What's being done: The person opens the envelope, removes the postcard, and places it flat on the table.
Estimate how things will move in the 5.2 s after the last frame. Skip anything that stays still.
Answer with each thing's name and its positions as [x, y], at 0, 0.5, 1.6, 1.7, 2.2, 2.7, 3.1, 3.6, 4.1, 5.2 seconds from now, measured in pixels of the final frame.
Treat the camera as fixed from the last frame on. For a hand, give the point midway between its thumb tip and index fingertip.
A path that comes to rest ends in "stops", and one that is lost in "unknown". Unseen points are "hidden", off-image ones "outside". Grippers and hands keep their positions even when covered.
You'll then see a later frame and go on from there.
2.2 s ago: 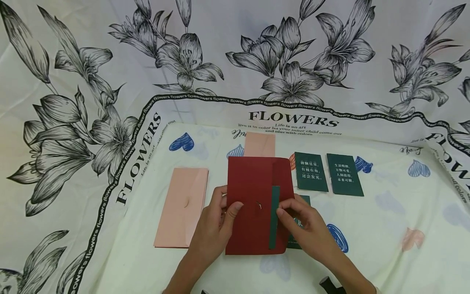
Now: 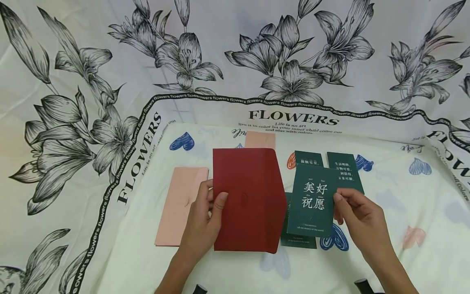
red envelope: [242, 200] [244, 205] [243, 209] [243, 209] [244, 210] [246, 210] [246, 210] [247, 211] [249, 212] [264, 226]
green postcard with four large characters: [312, 201] [329, 207] [341, 224] stops
left hand: [220, 190] [224, 190] [222, 191] [223, 191] [224, 191] [225, 191] [226, 191] [225, 191] [229, 193] [250, 207]
right hand: [331, 198] [345, 204] [354, 217] [354, 217] [351, 220] [349, 219] [350, 219] [351, 218] [329, 211] [288, 229]

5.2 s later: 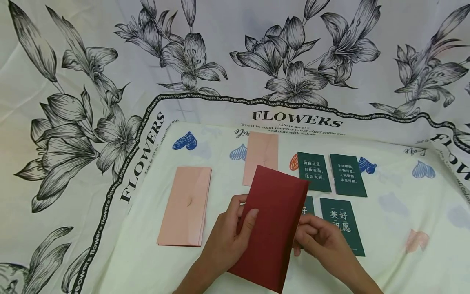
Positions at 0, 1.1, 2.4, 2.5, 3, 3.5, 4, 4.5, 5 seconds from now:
red envelope: [267, 227] [270, 226] [271, 224] [271, 223] [268, 220] [261, 219] [254, 217] [197, 197] [186, 200]
left hand: [253, 208] [261, 214] [261, 213] [261, 213] [258, 212] [250, 210] [245, 210] [189, 191] [177, 191]
right hand: [291, 231] [289, 232] [284, 224] [283, 221] [278, 222] [270, 219] [269, 225] [276, 224] [275, 224]

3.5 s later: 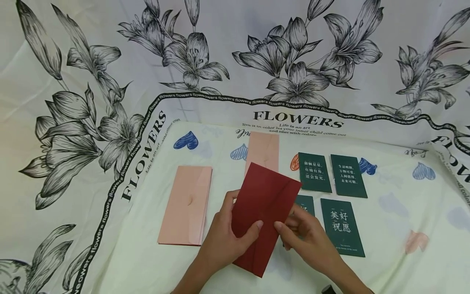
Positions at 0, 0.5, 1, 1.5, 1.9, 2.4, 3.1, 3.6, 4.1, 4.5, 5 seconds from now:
red envelope: [262, 218] [256, 217] [199, 196] [187, 198] [187, 200] [189, 205] stops
left hand: [251, 209] [247, 209] [190, 190] [178, 190] [176, 192] [173, 193] [178, 193] [199, 198] [204, 201] [208, 202] [220, 203]
right hand: [271, 218] [270, 225] [277, 224] [276, 223] [274, 224] [272, 226] [275, 199] [272, 169] [264, 158] [263, 157] [264, 154]

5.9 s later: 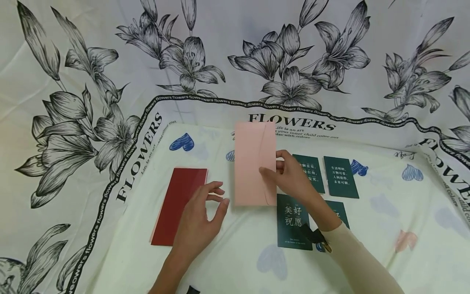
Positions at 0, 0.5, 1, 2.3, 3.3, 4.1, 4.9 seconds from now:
pink envelope: [256, 164] [253, 200] [257, 213] [254, 215] [259, 214] stops
left hand: [221, 195] [240, 201] [241, 198] [247, 201] [237, 199] [233, 197] [241, 201]
right hand: [261, 163] [258, 199] [260, 212] [266, 209] [291, 206] [279, 210] [266, 218]

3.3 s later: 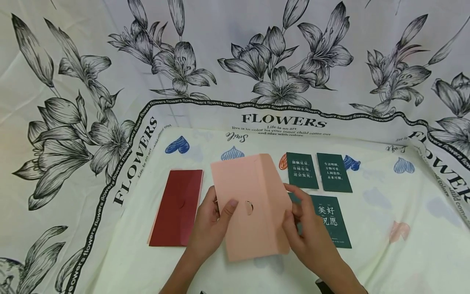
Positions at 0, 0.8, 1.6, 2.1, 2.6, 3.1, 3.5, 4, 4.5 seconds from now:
pink envelope: [248, 207] [242, 207] [245, 206] [243, 205] [240, 205] [233, 202] [229, 201] [224, 197] [223, 197]
green postcard with three lines of text: hidden hidden hidden [265, 202] [266, 203] [267, 201] [268, 201] [294, 199] [339, 199]
left hand: [229, 196] [226, 195] [233, 198] [230, 195] [227, 195] [219, 192] [216, 191] [209, 190] [205, 184]
right hand: [282, 200] [270, 205] [258, 213] [263, 212] [268, 213] [274, 210] [282, 207] [310, 204] [355, 205]

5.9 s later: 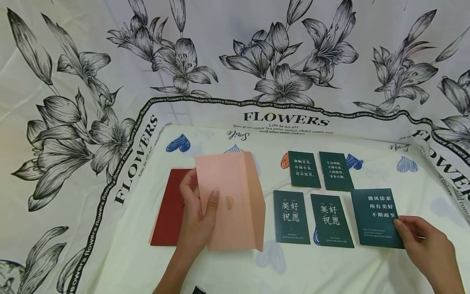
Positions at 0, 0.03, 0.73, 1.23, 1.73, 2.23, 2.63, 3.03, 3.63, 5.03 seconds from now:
pink envelope: [226, 202] [226, 202] [227, 203] [231, 207] [248, 215] [267, 230] [266, 230] [265, 230] [254, 222] [177, 200]
green postcard with three lines of text: [377, 218] [376, 218] [370, 221] [368, 221] stops
left hand: [202, 180] [201, 180] [207, 177] [217, 183] [233, 190] [256, 202] [255, 204] [256, 205] [246, 200] [172, 180]
right hand: [398, 220] [398, 220] [390, 225] [387, 229] [342, 209] [277, 220] [275, 219] [272, 217] [260, 214] [266, 219]

